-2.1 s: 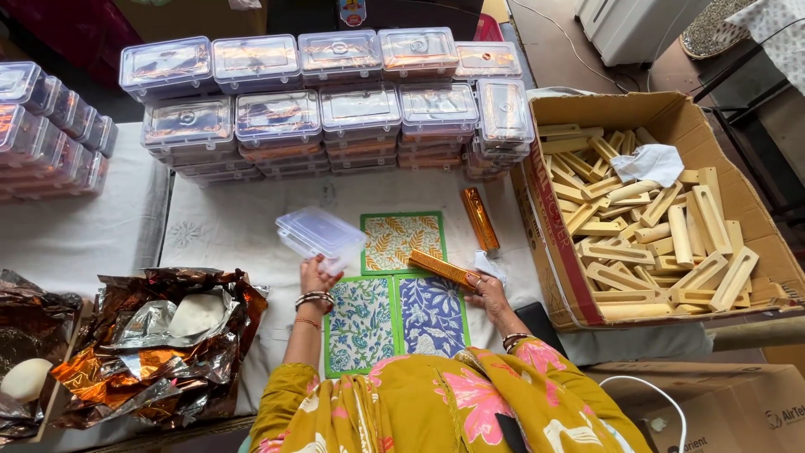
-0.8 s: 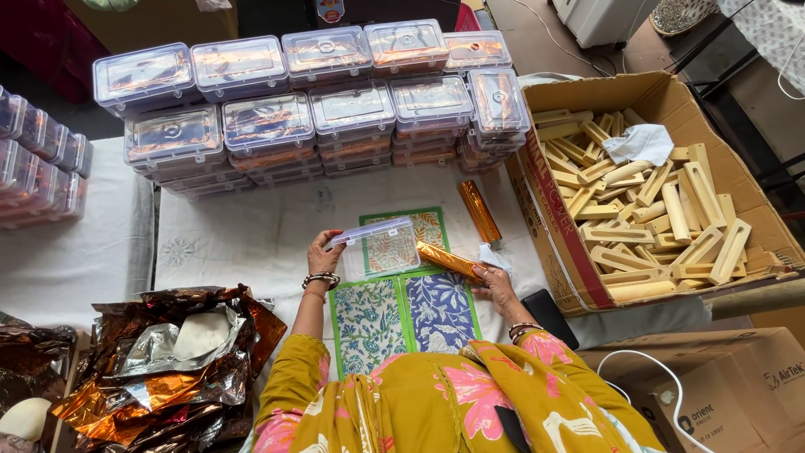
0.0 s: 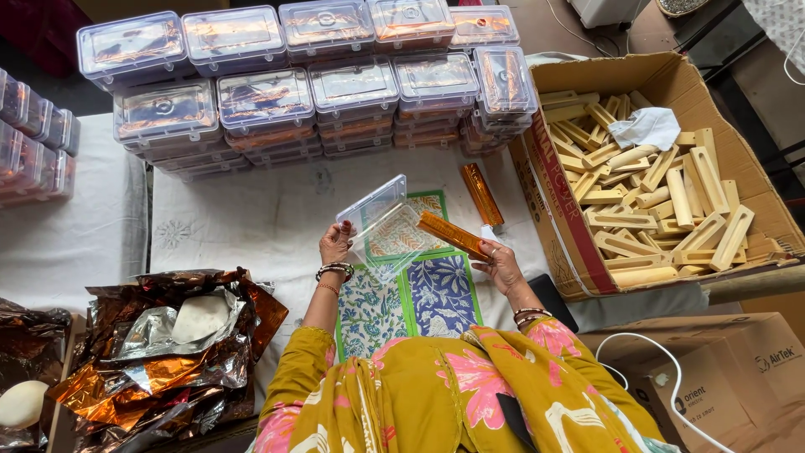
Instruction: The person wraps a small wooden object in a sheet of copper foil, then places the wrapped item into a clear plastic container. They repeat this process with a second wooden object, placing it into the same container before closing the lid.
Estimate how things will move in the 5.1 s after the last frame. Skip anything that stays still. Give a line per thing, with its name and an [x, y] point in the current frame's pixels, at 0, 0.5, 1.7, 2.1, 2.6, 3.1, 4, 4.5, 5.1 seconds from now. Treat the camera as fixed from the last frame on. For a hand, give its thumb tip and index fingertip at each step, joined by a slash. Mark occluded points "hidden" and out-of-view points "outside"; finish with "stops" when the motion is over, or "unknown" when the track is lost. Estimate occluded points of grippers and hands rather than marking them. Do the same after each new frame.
clear plastic container with hinged lid: [384, 232] [405, 253] [405, 263] [405, 262] [406, 263] [407, 264] [401, 275] stops
copper foil-wrapped wooden piece: [453, 235] [408, 267] [403, 280] stops
copper foil-wrapped wooden piece: [481, 195] [481, 195] [481, 195] [481, 195] [481, 195] [480, 189] [412, 246] [401, 233] [405, 243]
left hand: [349, 219]/[351, 227] [368, 233]/[373, 234] [371, 246]/[370, 234] [369, 245]/[370, 233] [371, 246]/[373, 234] [373, 248]/[374, 233] [400, 263]/[401, 236] [396, 238]/[390, 223] [383, 243]/[371, 216]
right hand: [484, 241]/[474, 239] [434, 259]/[429, 254] [429, 270]/[425, 263] [434, 268]/[429, 259] [485, 210]/[501, 193] [484, 214]/[489, 210] [461, 264]/[426, 264] [442, 248]/[427, 236] [444, 251]/[433, 237]

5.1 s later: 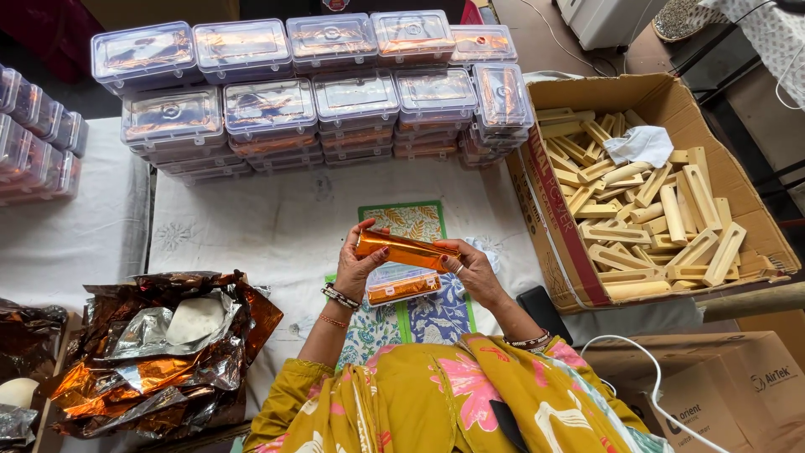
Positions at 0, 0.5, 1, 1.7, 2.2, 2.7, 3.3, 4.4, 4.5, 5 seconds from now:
clear plastic container with hinged lid: [402, 282] [402, 282] [402, 282] [402, 260] [402, 262] [403, 263] stops
copper foil-wrapped wooden piece: [406, 250] [409, 251] [440, 233] [468, 247] [404, 264] stops
left hand: [385, 249]/[374, 222] [378, 247]/[378, 243] [391, 286]/[377, 239] [366, 233]/[362, 233] [366, 233]/[362, 234] [367, 235]/[363, 236] [366, 235]/[363, 236] [355, 277]/[368, 269] [354, 284]/[368, 276] [374, 287]/[364, 272]
right hand: [444, 259]/[434, 246] [441, 272]/[437, 241] [473, 246]/[470, 225] [496, 246]/[502, 234] [431, 256]/[432, 249] [426, 257]/[429, 247] [425, 253]/[434, 252] [466, 247]/[449, 258] [462, 250]/[448, 259] [433, 274]/[434, 270]

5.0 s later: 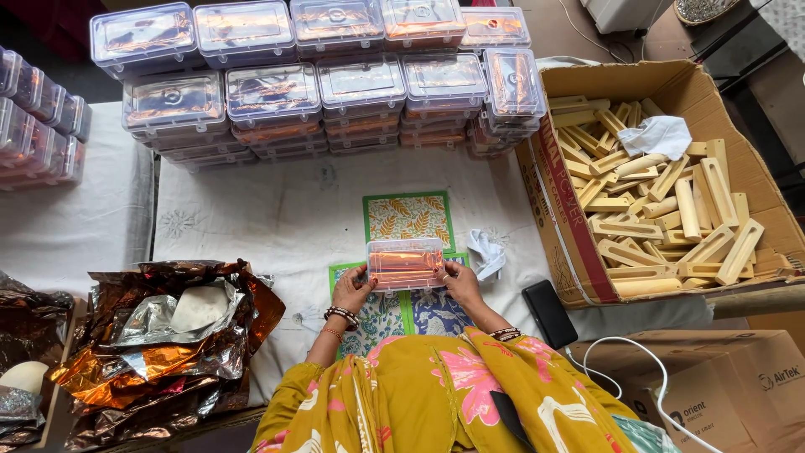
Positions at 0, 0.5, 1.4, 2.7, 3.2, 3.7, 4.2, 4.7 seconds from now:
clear plastic container with hinged lid: [405, 264] [407, 263] [403, 230] [414, 234] [414, 240] [410, 246] [419, 246] [419, 240]
copper foil-wrapped wooden piece: [405, 278] [408, 277] [406, 247] [417, 247] [418, 254] [416, 260] [426, 261] [428, 255]
copper foil-wrapped wooden piece: [405, 262] [407, 261] [403, 229] [414, 230] [412, 236] [409, 242] [418, 242] [417, 235]
left hand: [377, 281]/[367, 265] [392, 274]/[384, 268] [383, 249]/[362, 224] [416, 270]/[392, 232] [395, 254]/[355, 228] [391, 254]/[361, 233] [400, 255]/[370, 235] [400, 251]/[372, 234]
right hand: [436, 270]/[437, 265] [441, 266]/[437, 263] [442, 243]/[441, 230] [455, 239]/[447, 236] [455, 240]/[449, 233] [440, 272]/[436, 236] [449, 269]/[453, 234] [463, 236]/[454, 224]

